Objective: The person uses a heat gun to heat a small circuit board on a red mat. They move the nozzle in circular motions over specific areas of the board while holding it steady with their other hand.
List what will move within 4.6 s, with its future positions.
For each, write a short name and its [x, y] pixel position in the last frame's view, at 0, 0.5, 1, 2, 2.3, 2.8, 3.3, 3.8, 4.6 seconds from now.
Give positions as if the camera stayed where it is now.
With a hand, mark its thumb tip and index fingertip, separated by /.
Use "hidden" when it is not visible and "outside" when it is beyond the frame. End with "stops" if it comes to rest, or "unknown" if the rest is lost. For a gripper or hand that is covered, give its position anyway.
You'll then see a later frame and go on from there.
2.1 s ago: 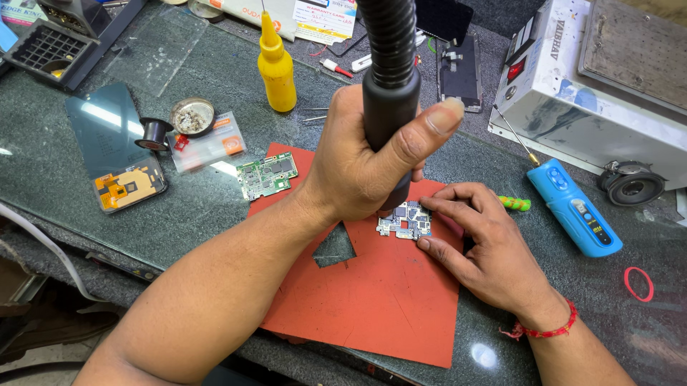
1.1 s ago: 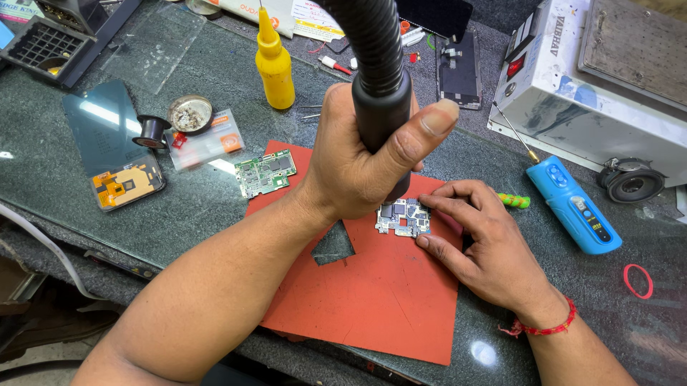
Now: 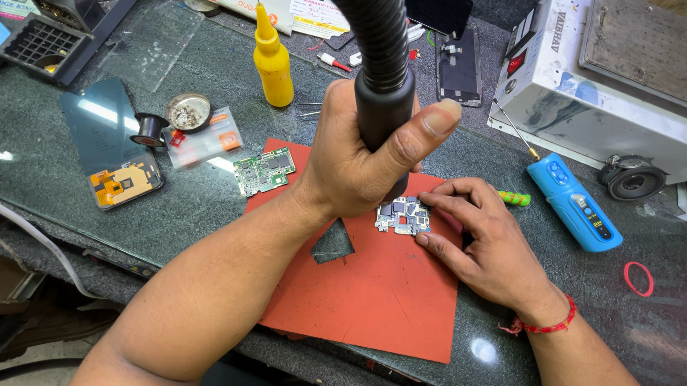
black heat gun with hose: [384, 116] [388, 115] [394, 127] [382, 115] [387, 115] [384, 117] [383, 114] [388, 119] [388, 131]
left hand: [448, 114]/[398, 161] [451, 118]/[407, 158] [457, 128]/[415, 166] [448, 103]/[409, 151] [454, 103]/[416, 147] [443, 110]/[409, 157] [448, 104]/[412, 157] [452, 111]/[416, 156] [446, 127]/[411, 160]

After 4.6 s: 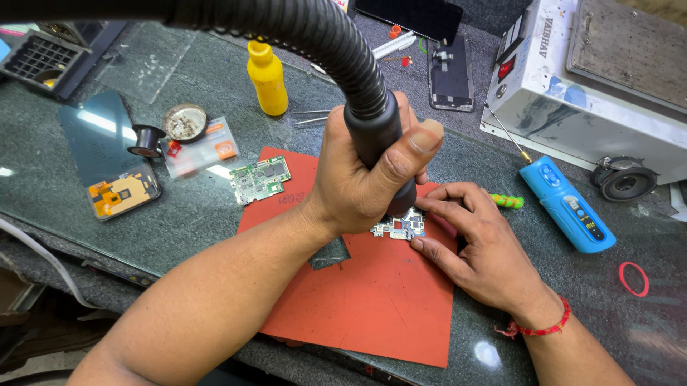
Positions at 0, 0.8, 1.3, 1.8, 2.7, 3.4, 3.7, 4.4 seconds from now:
black heat gun with hose: [377, 142] [375, 146] [379, 139] [378, 142] [366, 131] [364, 120] [362, 119] [357, 123]
left hand: [431, 136]/[401, 168] [427, 136]/[398, 159] [434, 130]/[406, 160] [436, 131]/[404, 160] [421, 125]/[390, 163] [416, 106]/[401, 148] [409, 112]/[403, 144] [410, 115]/[380, 148]

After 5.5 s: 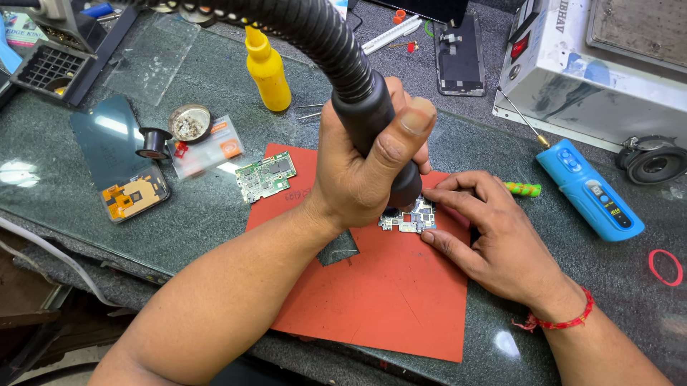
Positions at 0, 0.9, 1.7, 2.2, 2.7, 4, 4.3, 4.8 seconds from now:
black heat gun with hose: [369, 127] [362, 115] [369, 115] [366, 118] [368, 131] [372, 142] stops
left hand: [421, 120]/[399, 152] [419, 107]/[390, 145] [424, 108]/[394, 150] [416, 114]/[393, 150] [414, 125]/[393, 155] [404, 126]/[391, 150] [408, 129]/[392, 154] [414, 130]/[391, 160]

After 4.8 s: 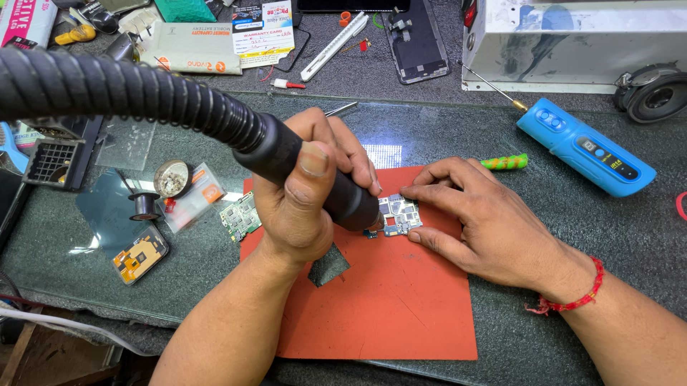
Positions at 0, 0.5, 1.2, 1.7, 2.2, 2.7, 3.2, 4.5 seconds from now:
black heat gun with hose: [295, 167] [300, 168] [297, 167] [286, 165] [281, 169] [295, 173] [309, 188] [294, 177]
left hand: [319, 155]/[331, 178] [332, 160]/[338, 181] [333, 164]/[335, 185] [321, 160]/[326, 181] [318, 163]/[321, 179] [332, 170]/[331, 184] [340, 189]/[346, 182] [311, 173]/[335, 177]

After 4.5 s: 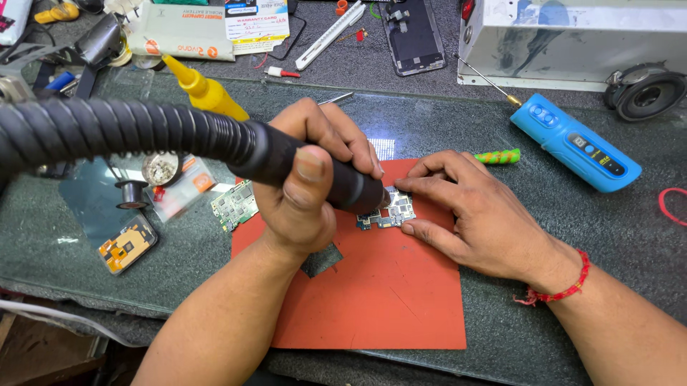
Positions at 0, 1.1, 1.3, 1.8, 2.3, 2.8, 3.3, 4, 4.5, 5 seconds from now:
black heat gun with hose: [294, 166] [273, 151] [316, 160] [381, 156] [364, 115] [374, 145] [371, 152] [381, 160] [381, 161] [377, 165]
left hand: [313, 162]/[335, 168] [270, 123]/[315, 148] [327, 130]/[353, 161] [439, 223]/[442, 193] [417, 138]/[415, 146] [423, 173]/[418, 175] [416, 180]/[413, 184] [423, 196]/[421, 200] [426, 198]/[421, 201] [427, 204]/[422, 206]
right hand: [409, 231]/[401, 187] [390, 252]/[389, 182] [370, 247]/[386, 184] [408, 235]/[394, 192] [401, 271]/[407, 204] [394, 263]/[417, 218] [407, 266]/[417, 215] [411, 259]/[421, 223] stops

